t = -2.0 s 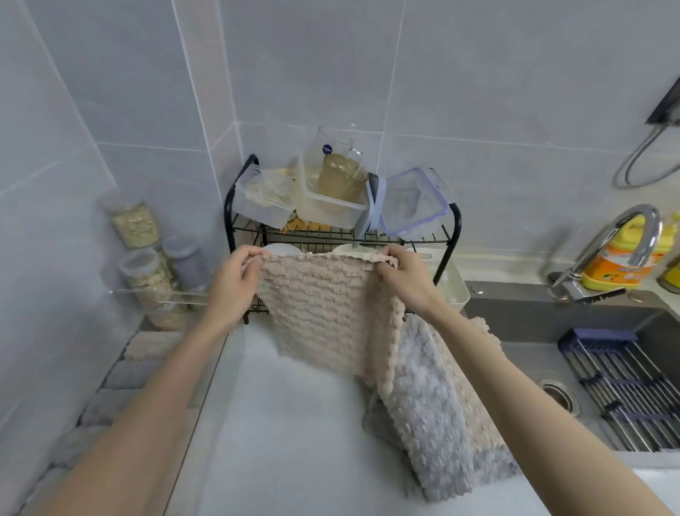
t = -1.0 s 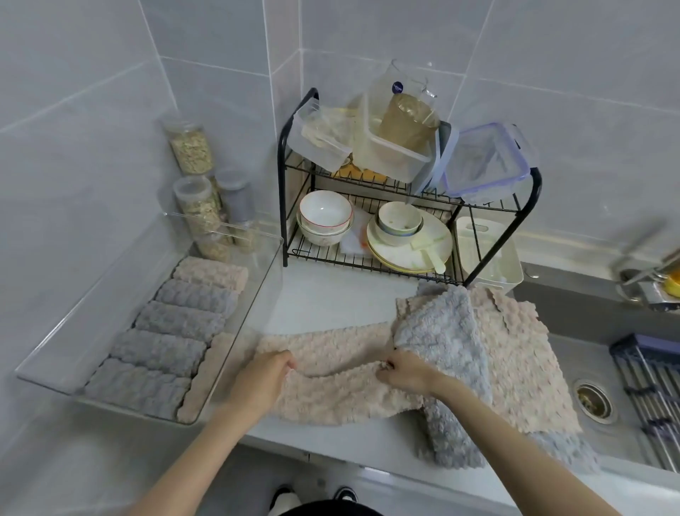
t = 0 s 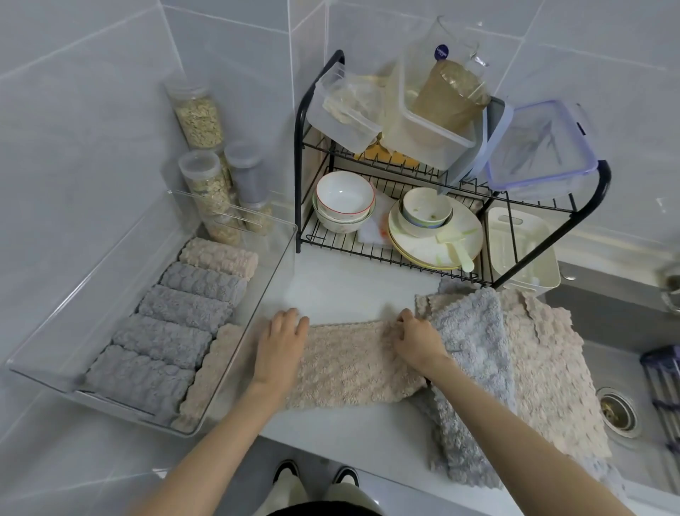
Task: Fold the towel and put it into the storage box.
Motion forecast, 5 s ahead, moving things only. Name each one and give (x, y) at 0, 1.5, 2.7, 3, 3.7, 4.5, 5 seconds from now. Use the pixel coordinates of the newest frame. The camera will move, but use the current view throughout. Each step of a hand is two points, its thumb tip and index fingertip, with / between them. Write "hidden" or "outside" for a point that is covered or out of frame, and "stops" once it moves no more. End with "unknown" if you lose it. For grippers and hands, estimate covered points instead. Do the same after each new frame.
beige textured towel: (347, 364) (350, 364) (350, 359) (351, 360) (352, 346) stops
left hand: (275, 370)/(295, 333) (310, 365)/(319, 345) (318, 442)/(328, 416) (315, 441)/(326, 414) (315, 385)/(296, 403) (319, 372)/(299, 399) (309, 397)/(332, 386)
right hand: (402, 334)/(402, 321) (373, 290)/(366, 269) (382, 452)/(365, 413) (380, 436)/(368, 419) (389, 386)/(391, 389) (369, 415)/(344, 385) (379, 409)/(367, 383)

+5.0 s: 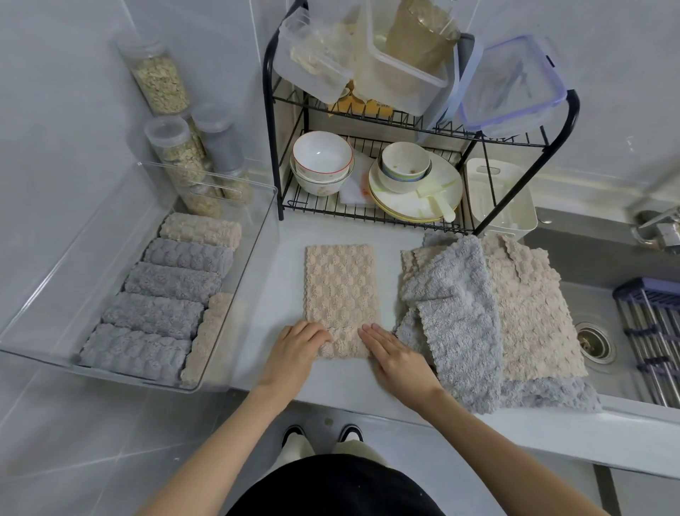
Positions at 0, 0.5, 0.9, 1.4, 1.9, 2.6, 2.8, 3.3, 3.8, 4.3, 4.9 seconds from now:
beige textured towel: (341, 300) (343, 295) (344, 300) (344, 297) (343, 300) (343, 302) (344, 305) (343, 305) (347, 302) (346, 306) (345, 323)
left hand: (307, 354)/(328, 341) (313, 333)/(314, 325) (314, 318)/(300, 332) (315, 315)/(304, 329) (314, 316)/(302, 317) (317, 330)/(314, 318) (315, 321)/(308, 321) (319, 309)/(306, 321) (318, 307)/(306, 315) (322, 340)/(329, 315) (321, 325)/(310, 338)
right hand: (374, 357)/(360, 336) (377, 334)/(365, 321) (378, 323)/(380, 320) (348, 350)/(333, 325) (383, 347)/(365, 319) (377, 330)/(365, 314) (380, 324)/(375, 313) (374, 325)/(352, 306) (368, 341)/(352, 315) (381, 347)/(366, 318) (380, 322)/(372, 312)

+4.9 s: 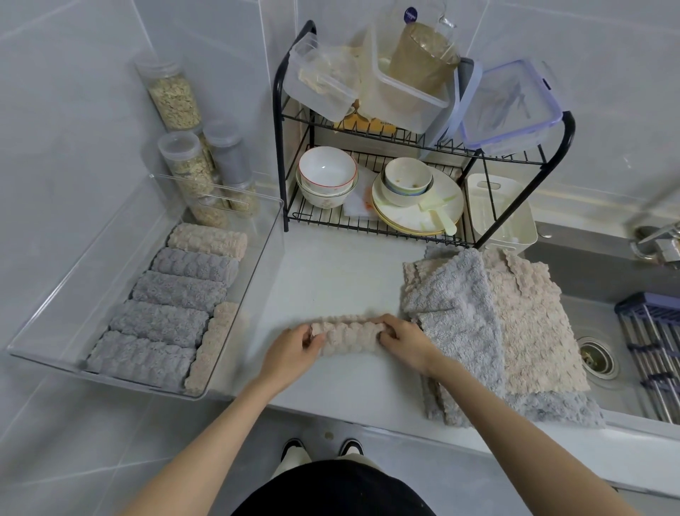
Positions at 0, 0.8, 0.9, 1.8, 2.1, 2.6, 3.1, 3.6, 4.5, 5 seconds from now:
beige textured towel: (347, 334) (347, 330) (348, 316) (236, 261) (247, 273) (246, 276) (247, 279) (247, 275) (247, 266) (247, 266)
gray textured towel: (461, 322) (461, 322) (461, 322) (461, 322) (461, 322) (461, 322) (461, 322) (461, 322) (474, 315) (481, 320)
left hand: (324, 335)/(312, 349) (320, 326)/(310, 329) (321, 314)/(311, 316) (226, 286)/(222, 288) (231, 287)/(227, 286) (232, 283)/(225, 273) (223, 281)/(230, 272) (247, 231)/(254, 215) (396, 316)/(408, 301) (415, 286)/(421, 281)
right hand: (383, 333)/(374, 323) (381, 314)/(385, 321) (382, 299)/(385, 300) (232, 218)/(236, 213) (247, 227)/(245, 221) (251, 231)/(239, 232) (250, 240)/(239, 244) (308, 204)/(300, 203) (441, 337)/(443, 334) (464, 286)/(460, 298)

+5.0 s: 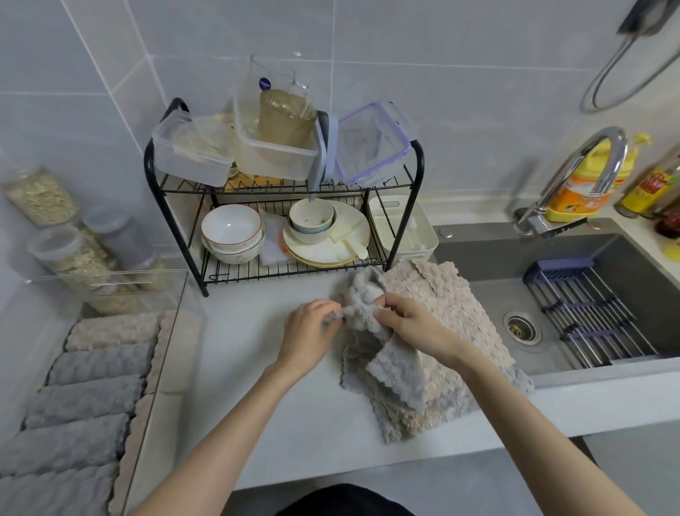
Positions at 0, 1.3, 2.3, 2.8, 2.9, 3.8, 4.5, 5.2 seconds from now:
gray textured towel: (382, 340) (286, 310) (288, 403) (288, 394) (287, 394) (285, 395) (286, 392) (277, 373)
left hand: (337, 318)/(341, 311) (210, 328)/(219, 323) (195, 423)/(206, 409) (194, 423)/(187, 402) (194, 420)/(185, 398) (263, 399)/(245, 386) (251, 446)/(244, 404) (257, 413)/(271, 391)
right hand: (373, 308)/(374, 320) (354, 304)/(358, 311) (334, 348)/(338, 351) (330, 334)/(331, 336) (328, 335)/(331, 336) (285, 390)/(281, 372) (304, 387)/(308, 376) (299, 345)/(274, 322)

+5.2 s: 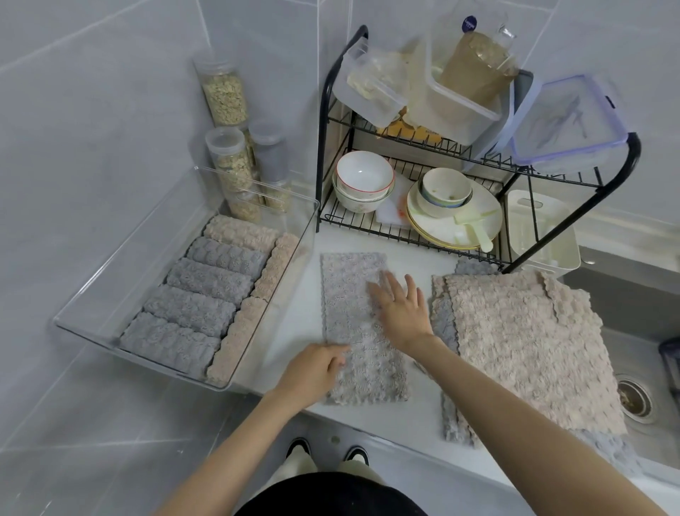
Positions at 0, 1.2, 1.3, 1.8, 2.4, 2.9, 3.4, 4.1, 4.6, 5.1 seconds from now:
gray textured towel: (360, 327) (360, 317) (361, 316) (359, 318) (359, 316) (359, 315) (359, 315) (364, 312) stops
left hand: (337, 354)/(353, 340) (335, 390)/(341, 373) (339, 377)/(336, 368) (341, 365)/(318, 375) (334, 351)/(313, 371) (333, 352)/(316, 370) (327, 369)/(346, 363) (331, 355)/(330, 351) (335, 331)/(326, 338) (336, 329)/(324, 335)
right hand: (390, 310)/(374, 279) (407, 370)/(398, 366) (408, 374)/(397, 364) (397, 365)/(398, 372) (398, 351)/(406, 347) (387, 381)/(364, 354) (389, 380)/(373, 349) (394, 354)/(387, 345) (397, 343)/(405, 343) (369, 366)/(356, 339)

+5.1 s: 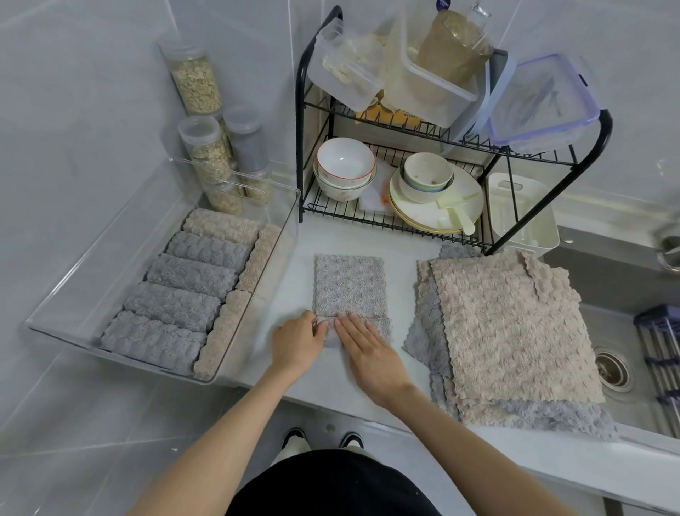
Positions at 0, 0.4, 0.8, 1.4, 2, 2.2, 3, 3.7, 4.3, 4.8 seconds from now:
gray textured towel: (351, 299) (349, 300) (350, 300) (349, 309) (348, 308) (350, 303) (349, 307) (354, 328) (352, 325) (353, 267)
left hand: (323, 318)/(311, 325) (322, 323)/(315, 321) (329, 347)/(335, 327) (323, 331)/(317, 321) (324, 319)/(305, 335) (323, 316)/(306, 333) (320, 336)/(334, 320) (327, 327)/(313, 341) (322, 319)/(309, 330) (319, 246)/(313, 249)
right hand: (358, 352)/(344, 327) (391, 350)/(378, 322) (386, 344)/(372, 313) (386, 333)/(383, 335) (372, 330)/(359, 306) (353, 349)/(338, 323) (383, 360)/(370, 322) (388, 324)/(386, 318) (381, 314)/(393, 325) (386, 252)/(400, 260)

